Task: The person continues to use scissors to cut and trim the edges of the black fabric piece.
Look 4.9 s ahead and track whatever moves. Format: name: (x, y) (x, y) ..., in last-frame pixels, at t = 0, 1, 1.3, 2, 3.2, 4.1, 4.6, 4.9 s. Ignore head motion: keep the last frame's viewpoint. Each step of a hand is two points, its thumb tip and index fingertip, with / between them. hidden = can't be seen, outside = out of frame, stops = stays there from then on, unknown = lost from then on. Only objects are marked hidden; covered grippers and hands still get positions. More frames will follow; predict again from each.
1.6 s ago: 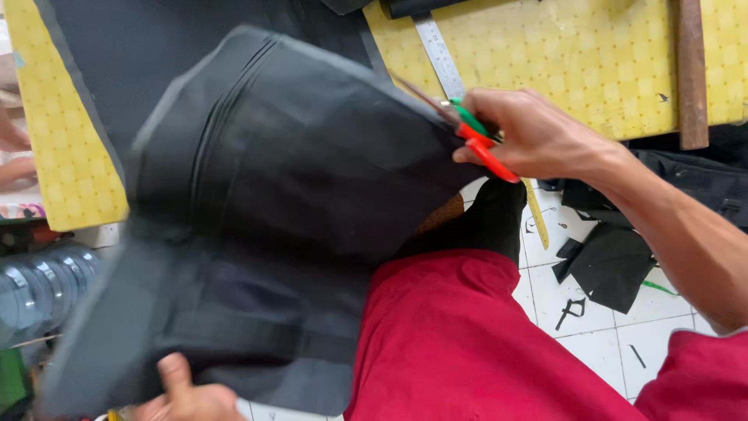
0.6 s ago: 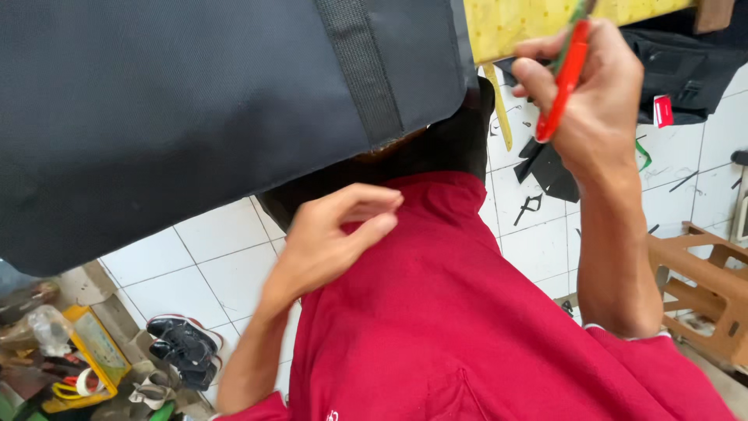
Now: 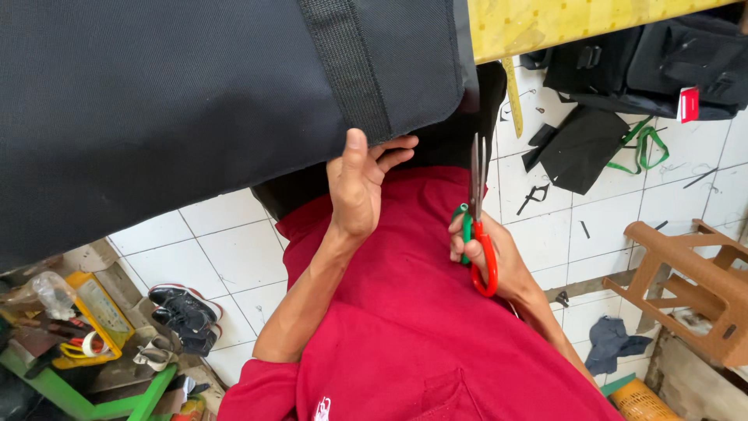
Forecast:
black fabric bag panel with zipper: (210, 76) (254, 78) (256, 78) (250, 81) (260, 97) (274, 107) (269, 108) (268, 112)
scissors with red and green handles: (477, 222) (463, 198) (463, 194) (465, 194) (467, 199) (465, 195) (462, 199) (458, 201)
left hand: (362, 141)/(399, 130) (409, 136)/(423, 127) (418, 137)/(424, 123) (438, 142)/(427, 128) (435, 146)/(426, 131) (438, 144)/(428, 128) (433, 154)/(425, 146) (433, 161)/(424, 158)
right hand: (467, 250)/(449, 235) (471, 222)/(434, 221) (463, 219)/(435, 219) (462, 218)/(438, 220) (464, 224)/(442, 225) (458, 219)/(443, 224) (452, 221)/(442, 226) (448, 220)/(439, 227)

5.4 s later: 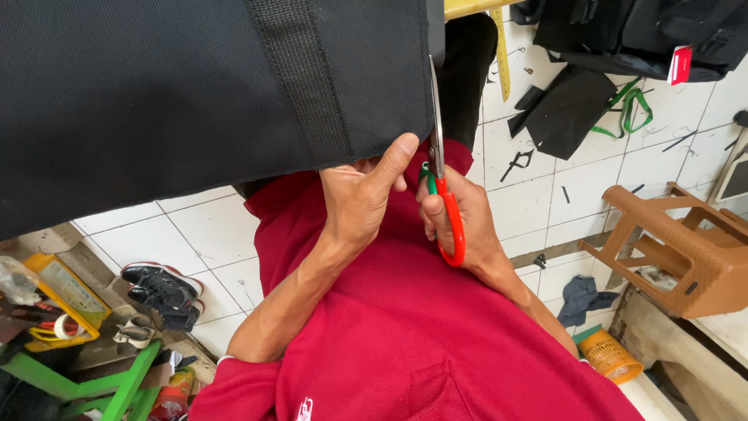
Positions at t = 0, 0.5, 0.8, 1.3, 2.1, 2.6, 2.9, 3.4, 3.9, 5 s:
scissors with red and green handles: (441, 178) (439, 175) (440, 169) (439, 166) (440, 175) (438, 163) (438, 164) (437, 164) (435, 166) (438, 159)
left hand: (415, 146)/(405, 145) (414, 161)/(403, 165) (419, 165)/(407, 186) (421, 168)/(398, 216) (416, 179)/(390, 225) (419, 186)/(390, 235) (418, 191)/(386, 240) (420, 196)/(388, 245) (418, 198)/(384, 243) (411, 210)/(379, 252)
right hand: (427, 204)/(419, 210) (423, 201)/(416, 207) (424, 193)/(415, 199) (423, 187)/(417, 201) (430, 204)/(412, 203) (425, 182)/(416, 201) (425, 183)/(417, 203) (423, 189)/(417, 201) (420, 190)/(416, 205) (424, 180)/(416, 195)

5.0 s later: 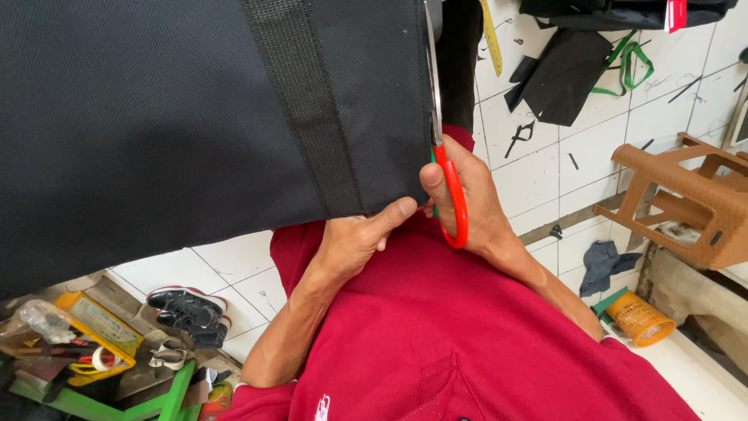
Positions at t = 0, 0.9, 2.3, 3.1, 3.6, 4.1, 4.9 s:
black fabric bag panel with zipper: (187, 103) (186, 106) (190, 107) (172, 84) (149, 63) (139, 54) (138, 51)
scissors with red and green handles: (439, 147) (438, 135) (438, 126) (436, 106) (435, 103) (433, 100) (432, 85)
left hand: (419, 202)/(393, 248) (416, 213)/(386, 256) (413, 221)/(385, 261) (409, 232)/(379, 269) (410, 233)/(380, 270) (409, 234)/(378, 271) (406, 242)/(373, 277)
right hand: (428, 171)/(422, 186) (430, 158)/(425, 177) (427, 150)/(426, 171) (426, 128)/(423, 156) (427, 121)/(422, 153) (422, 118)/(423, 152) (421, 103)/(421, 141)

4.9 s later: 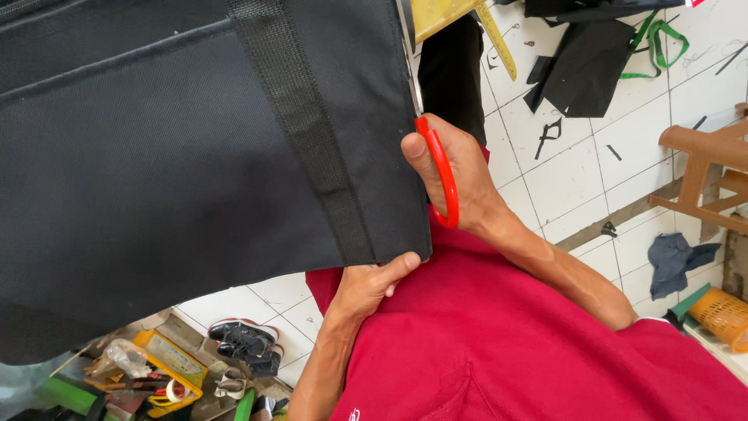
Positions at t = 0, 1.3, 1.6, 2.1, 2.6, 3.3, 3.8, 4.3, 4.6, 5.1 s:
black fabric bag panel with zipper: (181, 131) (180, 128) (179, 130) (181, 132) (184, 137) (185, 139) (186, 142) stops
scissors with red and green handles: (421, 119) (422, 106) (424, 107) (425, 99) (423, 94) (427, 85) (428, 83) stops
left hand: (423, 262)/(396, 298) (419, 274)/(392, 306) (420, 276)/(392, 308) (418, 283)/(392, 311) (416, 286)/(390, 314) (411, 294)/(389, 315) (408, 302)/(377, 320) stops
right hand: (412, 137)/(420, 168) (413, 125)/(417, 159) (414, 126)/(418, 163) (413, 116)/(419, 153) (416, 113)/(420, 153) (419, 106)/(422, 147) (421, 108)/(438, 143) (424, 103)/(444, 143) (430, 92)/(379, 66) (425, 97)/(440, 141)

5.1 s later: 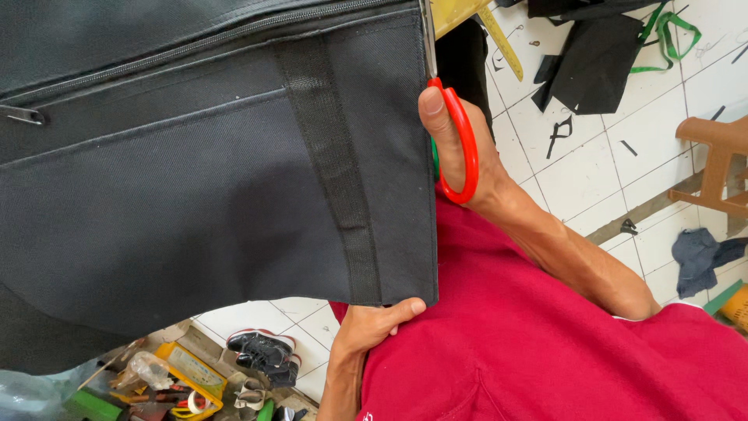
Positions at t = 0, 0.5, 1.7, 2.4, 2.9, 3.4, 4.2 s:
black fabric bag panel with zipper: (206, 158) (211, 161) (214, 167) (183, 164) (171, 152) (151, 133) (172, 62)
scissors with red and green handles: (435, 82) (442, 82) (439, 76) (446, 93) (460, 108) (498, 132) (479, 127)
left hand: (423, 310)/(393, 321) (422, 312)/(392, 325) (424, 322)/(399, 324) (264, 304)/(258, 270) unknown
right hand: (429, 100)/(447, 142) (433, 95)/(437, 155) (434, 84)/(441, 141) (440, 102)/(427, 173) (433, 143)/(425, 139) (500, 151)/(457, 161) (478, 143)/(444, 162)

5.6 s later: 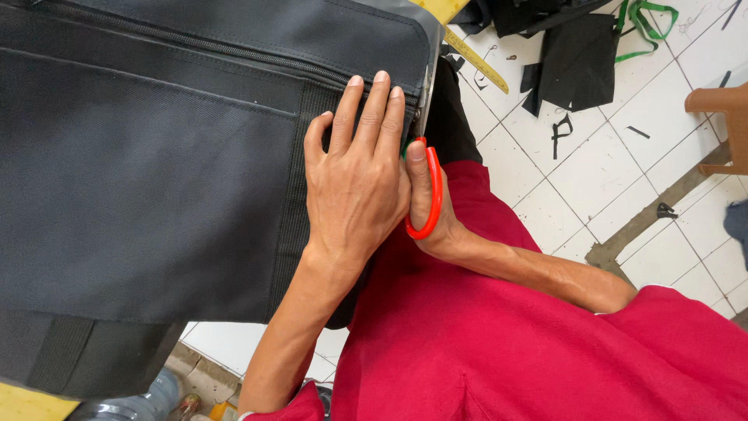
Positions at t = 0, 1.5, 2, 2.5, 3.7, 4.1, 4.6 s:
black fabric bag panel with zipper: (164, 146) (167, 142) (177, 139) (180, 138) (196, 136) stops
scissors with red and green handles: (421, 143) (434, 133) (443, 128) (444, 128) (466, 127) (473, 125) (476, 118)
left hand: (410, 147)/(398, 95) (401, 163)/(402, 99) (398, 166)/(403, 98) stops
right hand: (419, 152)/(400, 196) (434, 144)/(408, 175) (448, 142)/(422, 167) (451, 138)/(423, 166) (463, 142)/(458, 168) (471, 139)/(465, 167) (473, 133)/(471, 161)

